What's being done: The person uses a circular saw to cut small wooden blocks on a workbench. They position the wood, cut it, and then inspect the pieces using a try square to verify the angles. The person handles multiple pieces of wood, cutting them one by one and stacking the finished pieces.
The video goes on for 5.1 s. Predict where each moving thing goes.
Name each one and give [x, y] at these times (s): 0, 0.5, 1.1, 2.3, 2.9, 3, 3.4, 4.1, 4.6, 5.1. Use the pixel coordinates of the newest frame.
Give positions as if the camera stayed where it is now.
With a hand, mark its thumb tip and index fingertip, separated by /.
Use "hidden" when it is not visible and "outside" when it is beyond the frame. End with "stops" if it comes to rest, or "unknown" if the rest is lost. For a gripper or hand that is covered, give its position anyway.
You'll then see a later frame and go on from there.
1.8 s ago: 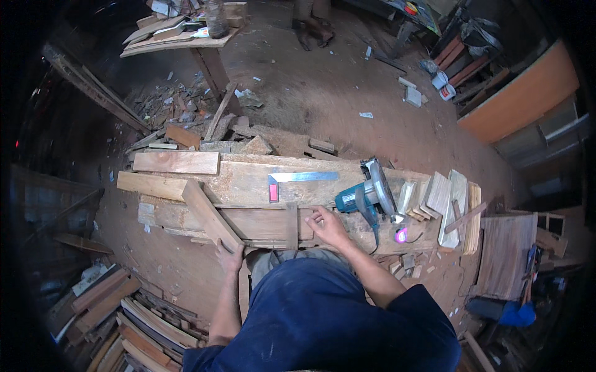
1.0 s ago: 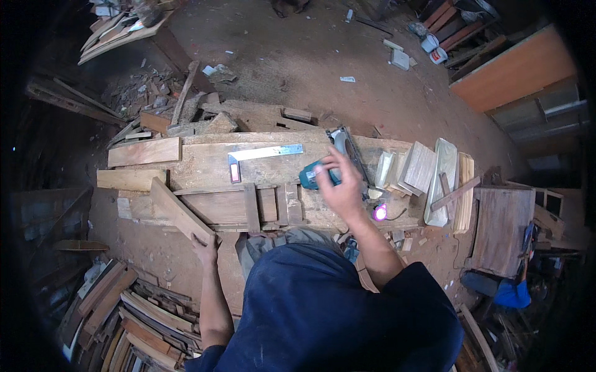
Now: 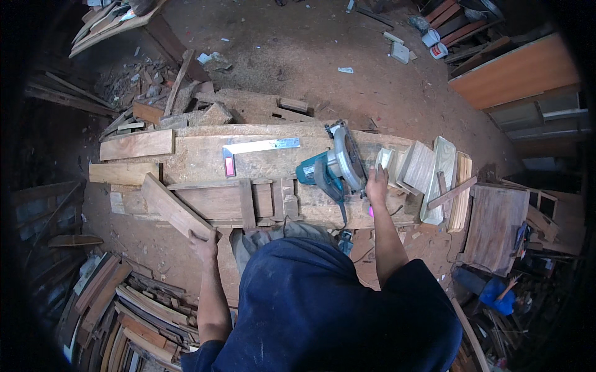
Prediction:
reddish-brown wooden plank: [178, 208] [177, 208] [178, 209] [175, 207] [196, 216] [197, 219] [204, 219] [209, 198] [196, 206] [201, 203]
left hand: [214, 230]/[187, 231] [215, 229]/[187, 232] [216, 232]/[187, 232] [211, 224]/[186, 230] [214, 224]/[228, 215] [214, 226]/[228, 217] [202, 222]/[209, 218] [165, 189]/[168, 189] [155, 201]/[161, 204] [166, 201]/[159, 196]
right hand: [372, 167]/[380, 164] [371, 171]/[378, 167] [373, 172]/[375, 170] [356, 174]/[363, 162] [237, 243]/[232, 218] [239, 240]/[230, 221] [248, 236]/[232, 223] [251, 196]/[260, 180] [236, 197]/[245, 187] [246, 201]/[255, 192]

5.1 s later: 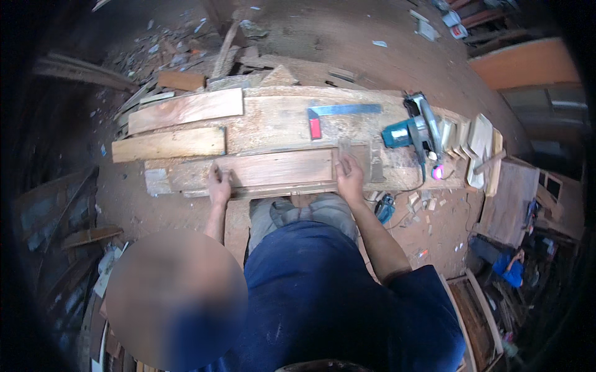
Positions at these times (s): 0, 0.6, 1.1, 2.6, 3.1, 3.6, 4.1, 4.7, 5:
reddish-brown wooden plank: [277, 169] [269, 173] [312, 169] [311, 165] [313, 164] [314, 163] [314, 163] [319, 163] [320, 164]
left hand: [226, 173]/[213, 169] [224, 170]/[205, 169] [262, 169]/[245, 163] [315, 183]/[311, 146] [312, 183]/[311, 146] [311, 182]/[313, 147] [312, 183]/[311, 148] [313, 183]/[315, 148] [314, 183]/[317, 148]
right hand: [338, 163]/[344, 154] [414, 169]/[419, 166] [361, 164]/[365, 157] [360, 174]/[358, 139] [359, 175]/[357, 139] [359, 175]/[357, 139] [370, 168]/[380, 163] [455, 238]/[463, 248] [480, 236]/[480, 243]

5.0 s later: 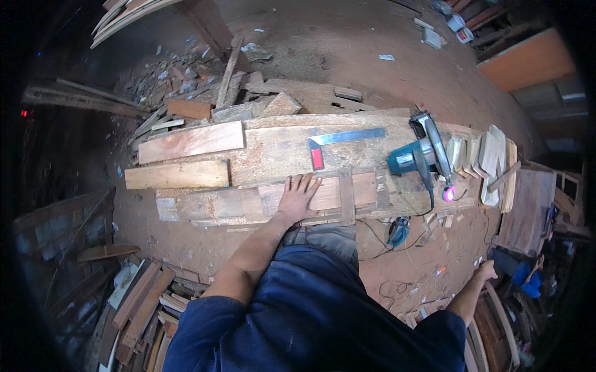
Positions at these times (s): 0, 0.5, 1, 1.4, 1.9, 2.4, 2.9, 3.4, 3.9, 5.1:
left hand: [313, 212]/[316, 177] [257, 194]/[245, 189] [257, 192]/[251, 191] [258, 193]/[255, 191] [258, 193]/[255, 191] [279, 197]/[259, 185] [324, 210]/[318, 169] [324, 212]/[321, 170] [322, 206]/[308, 172] [270, 194]/[255, 191]
right hand: [486, 255]/[485, 261] [372, 191]/[374, 185] [361, 183]/[359, 180] [362, 181]/[360, 181] [361, 182]/[360, 181] [369, 180]/[365, 179] [357, 202]/[354, 167] [359, 203]/[353, 170] [392, 178]/[400, 169] [367, 180]/[364, 179]

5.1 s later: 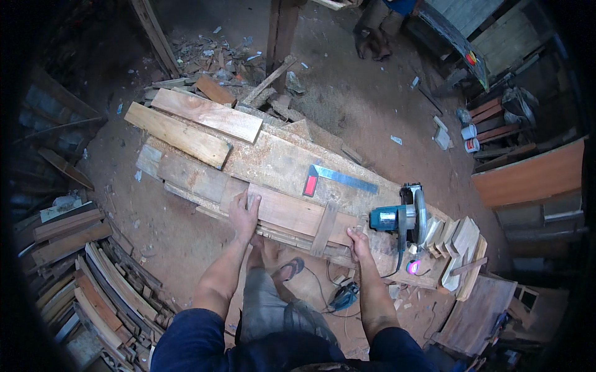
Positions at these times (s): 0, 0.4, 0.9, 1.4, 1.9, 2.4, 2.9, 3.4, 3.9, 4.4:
teal circular saw: [401, 219] [401, 219] [401, 219] [398, 217] [407, 238] [358, 278] [347, 275] [349, 272] [351, 266] [352, 263]
left hand: [258, 200]/[245, 191] [299, 234]/[301, 199] [301, 234]/[306, 197] [302, 237]/[315, 201] [301, 235]/[316, 199] [299, 234]/[315, 198] [301, 233]/[315, 198] stops
right hand: [347, 230]/[345, 229] [336, 244]/[353, 213] [333, 245]/[342, 209] [386, 232]/[399, 224] [412, 250]/[414, 247] [366, 301]/[366, 293] [351, 298]/[353, 293] [356, 290]/[358, 287] [359, 285]/[360, 282] [362, 281]/[362, 277]

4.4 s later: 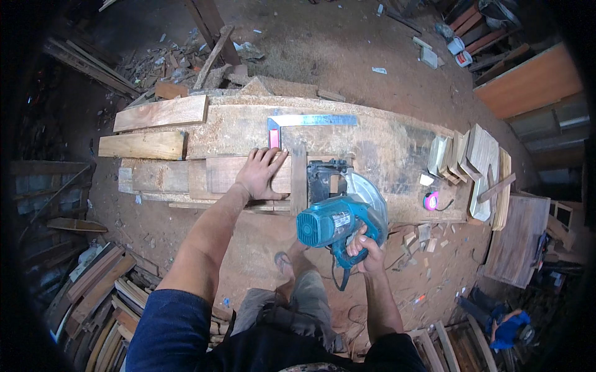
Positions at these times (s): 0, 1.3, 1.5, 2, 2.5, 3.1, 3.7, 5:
teal circular saw: [344, 216] [344, 192] [344, 188] [344, 181] [345, 174] [350, 139] [400, 136] [404, 138]
left hand: [284, 197]/[284, 150] [285, 198]/[284, 150] [285, 198]/[284, 150] [286, 197]/[284, 150] [285, 197]/[284, 150] [282, 197]/[282, 151] [282, 202]/[281, 158] [220, 176]/[205, 168]
right hand: [362, 236]/[361, 231] [367, 213]/[363, 210] [368, 209]/[363, 204] [369, 203]/[364, 194] [371, 192]/[364, 184] [376, 157]/[370, 150] [379, 171]/[392, 154] [299, 198]/[345, 181]

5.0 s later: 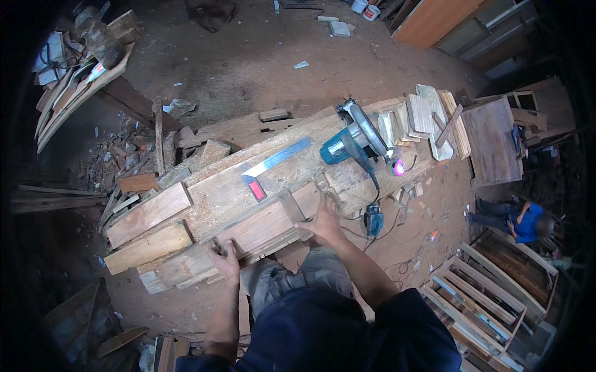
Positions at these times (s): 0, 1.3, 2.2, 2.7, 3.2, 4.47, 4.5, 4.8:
reddish-brown wooden plank: [267, 223] [247, 234] [225, 260] [229, 252] [203, 226] [238, 260] [235, 258] [235, 243]
left hand: [232, 240]/[215, 239] [229, 265]/[212, 239] [210, 286]/[209, 285] [206, 270]/[207, 270] [211, 242]/[228, 231] [186, 259]/[194, 252] [186, 260]/[193, 252] [192, 260]/[193, 255]
right hand: [300, 224]/[326, 192] [280, 224]/[284, 215] [240, 244]/[243, 235] [240, 241]/[243, 227] [209, 262]/[216, 216] [266, 273]/[236, 250] [262, 272]/[232, 249] [248, 252]/[232, 232]

